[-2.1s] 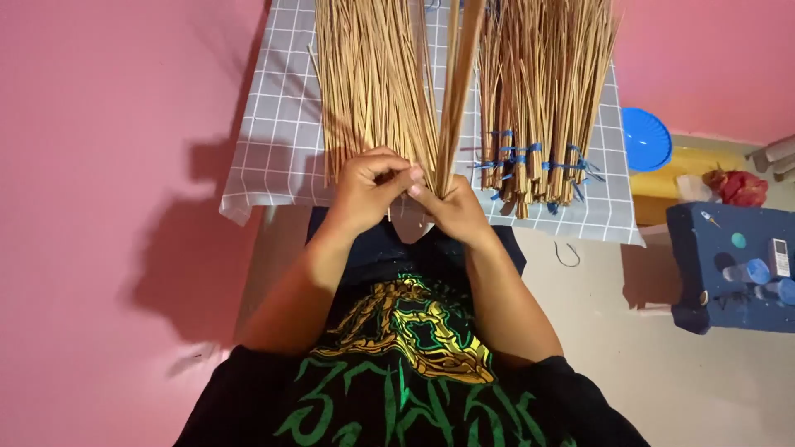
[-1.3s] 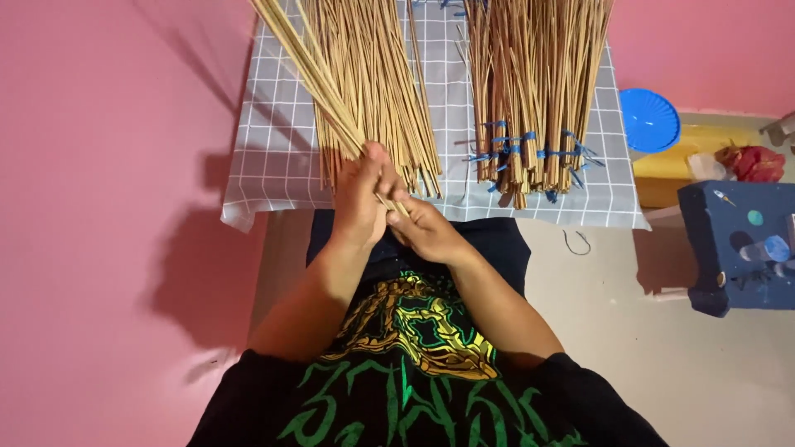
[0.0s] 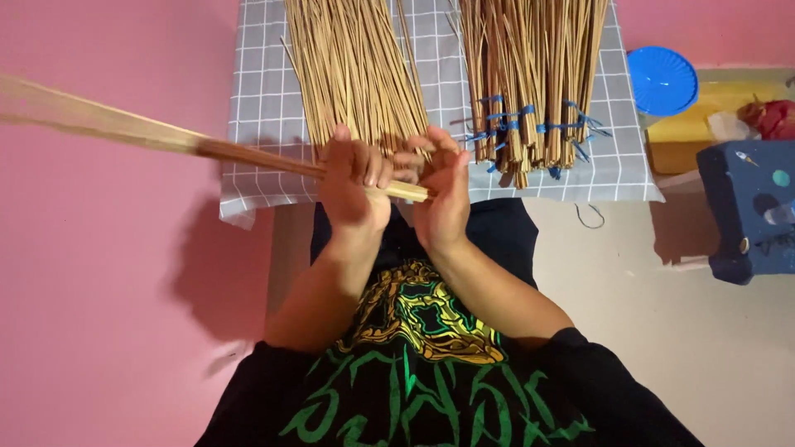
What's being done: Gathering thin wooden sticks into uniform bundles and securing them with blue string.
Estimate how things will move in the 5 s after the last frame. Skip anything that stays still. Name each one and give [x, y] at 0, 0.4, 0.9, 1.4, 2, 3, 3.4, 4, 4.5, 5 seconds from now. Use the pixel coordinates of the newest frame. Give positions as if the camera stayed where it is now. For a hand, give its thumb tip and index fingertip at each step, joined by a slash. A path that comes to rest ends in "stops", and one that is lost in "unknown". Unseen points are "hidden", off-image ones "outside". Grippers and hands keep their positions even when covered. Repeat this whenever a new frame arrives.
bundle of thin wooden sticks: [205, 147] [355, 92] [550, 54] [506, 27] [541, 19] [465, 38] [496, 44] [582, 57] [475, 41] [499, 37]
single thin wooden stick: hidden hidden hidden [301, 77] [272, 69] hidden hidden hidden hidden hidden
left hand: [341, 131]/[350, 168] [393, 152]/[404, 187] [368, 137]/[356, 125] [316, 143]/[315, 145] [275, 152]/[283, 154] [318, 152]/[316, 152] [290, 155]/[285, 152] [345, 149]/[345, 148] [308, 128]/[303, 133] [305, 122]/[302, 131]
right hand: [469, 152]/[428, 131] [380, 236]/[371, 235] [443, 118]/[440, 149] [435, 121]/[438, 149] [446, 122]/[445, 146] [430, 116]/[420, 130] [437, 112]/[424, 124] [454, 92]/[429, 115] [429, 127]/[421, 144] [433, 121]/[425, 135]

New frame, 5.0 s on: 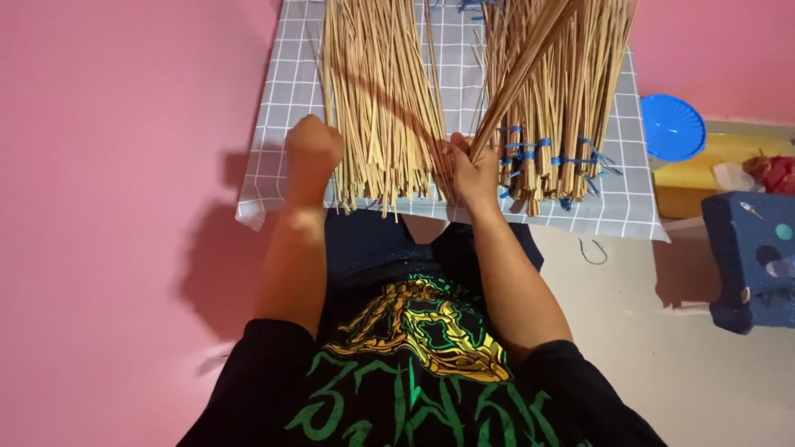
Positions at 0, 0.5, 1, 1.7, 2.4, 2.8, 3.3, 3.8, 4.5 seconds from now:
bundle of thin wooden sticks: [523, 67] [533, 64] [542, 66] [567, 83] [496, 79] [443, 88] [483, 62] [485, 66] [500, 72]
single thin wooden stick: [323, 81] [320, 66] [357, 56] hidden hidden hidden hidden hidden hidden
left hand: [328, 129]/[324, 137] [326, 137]/[324, 130] [351, 110]/[351, 109] [389, 136]/[390, 143] [394, 158]/[396, 155] [394, 160]/[393, 141] [337, 153]/[332, 154] [334, 144]/[326, 150] [340, 114]/[340, 140]
right hand: [452, 139]/[444, 152] [455, 138]/[447, 150] [457, 135]/[448, 148] [438, 155]/[432, 156] [431, 154]/[429, 153] [405, 168]/[406, 189] [447, 135]/[445, 148] [453, 136]/[451, 157] [455, 131]/[452, 152]

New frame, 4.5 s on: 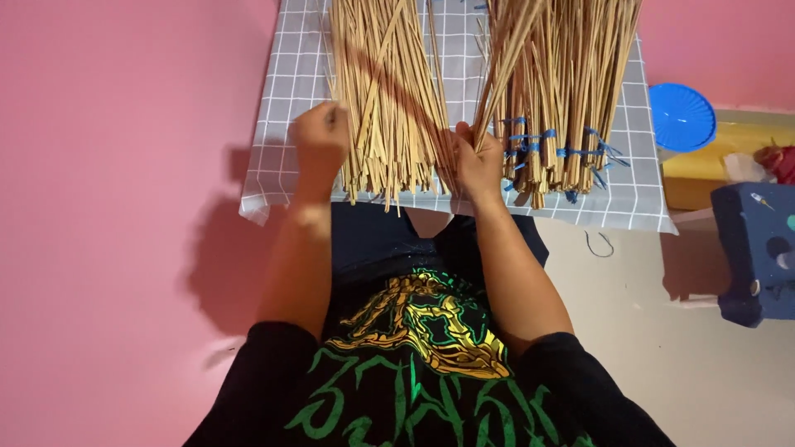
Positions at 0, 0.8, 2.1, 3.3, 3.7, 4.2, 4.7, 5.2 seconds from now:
bundle of thin wooden sticks: [503, 65] [509, 74] [509, 68] [467, 64] [324, 78] [297, 115] [277, 112] [260, 133]
single thin wooden stick: hidden [336, 68] [294, 44] hidden hidden hidden hidden hidden
left hand: [341, 108]/[341, 135] [339, 119]/[336, 120] [300, 105]/[296, 93] [496, 109]/[490, 139] [377, 78]/[395, 121] [372, 111]/[394, 153] [383, 134]/[401, 177] [363, 131]/[383, 177]
right hand: [457, 125]/[455, 147] [458, 133]/[455, 152] [458, 130]/[453, 151] [451, 162]/[450, 148] [442, 178]/[441, 149] [514, 185]/[495, 156] [436, 199]/[439, 189] [428, 195]/[430, 165]

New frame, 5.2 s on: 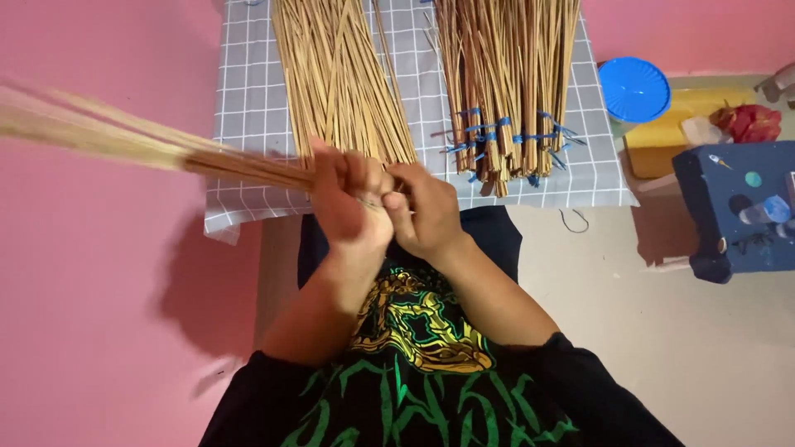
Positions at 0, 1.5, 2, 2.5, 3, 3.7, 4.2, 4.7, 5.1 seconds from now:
bundle of thin wooden sticks: [205, 158] [208, 138] [298, 92] [262, 207] [341, 133] [319, 160] [305, 142] [307, 144] [373, 131]
piece of blue string: hidden hidden hidden hidden hidden hidden outside outside [340, 109]
left hand: [314, 143]/[341, 187] [361, 196]/[380, 236] [401, 219]/[359, 144] [400, 194]/[398, 147] [337, 144]/[341, 162] [317, 169]/[316, 180] [297, 144]/[309, 166] [301, 162]/[300, 185] [360, 143]/[395, 125]
right hand: [388, 199]/[388, 169] [390, 256]/[401, 257] [397, 216]/[409, 244] [414, 186]/[423, 184] outside outside outside outside [399, 84]/[390, 77]

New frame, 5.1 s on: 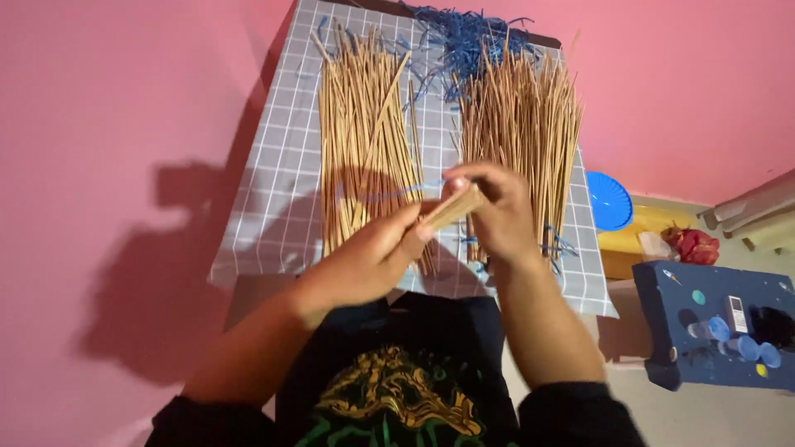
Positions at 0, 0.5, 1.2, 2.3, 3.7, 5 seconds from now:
bundle of thin wooden sticks: [435, 219] [408, 260] [320, 324] [311, 328] [287, 227] [410, 208]
piece of blue string: [397, 191] [404, 254] [461, 339] [450, 356] [451, 318] [446, 305]
left hand: [426, 227]/[449, 217] [418, 255]/[440, 202] [438, 317]/[462, 293] [434, 342]/[455, 331] [446, 319]/[455, 314] [445, 320]/[441, 309]
right hand: [453, 185]/[444, 177] [482, 266]/[478, 260] [519, 342]/[510, 344] [463, 322]/[454, 324] [455, 284]/[448, 286] [457, 305]/[454, 301]

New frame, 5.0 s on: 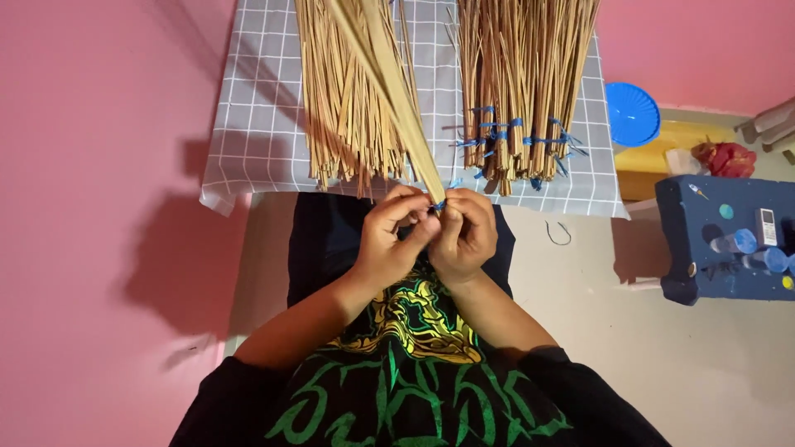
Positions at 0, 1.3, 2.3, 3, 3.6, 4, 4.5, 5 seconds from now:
bundle of thin wooden sticks: [391, 93] [417, 117] [411, 128] [408, 133] [406, 133] stops
piece of blue string: [441, 205] [443, 192] [423, 190] [424, 188] [422, 193] [420, 200] stops
left hand: [439, 220]/[437, 210] [444, 192]/[428, 178] [419, 194]/[420, 183] [413, 195]/[425, 190] [415, 198]/[423, 194] [412, 199]/[400, 181] [418, 204]/[400, 183] [414, 205]/[407, 202]
right hand: [454, 204]/[451, 201] [443, 190]/[441, 185] [429, 189]/[432, 183] [423, 195]/[426, 186] [421, 198]/[422, 188] [421, 201]/[419, 201] stops

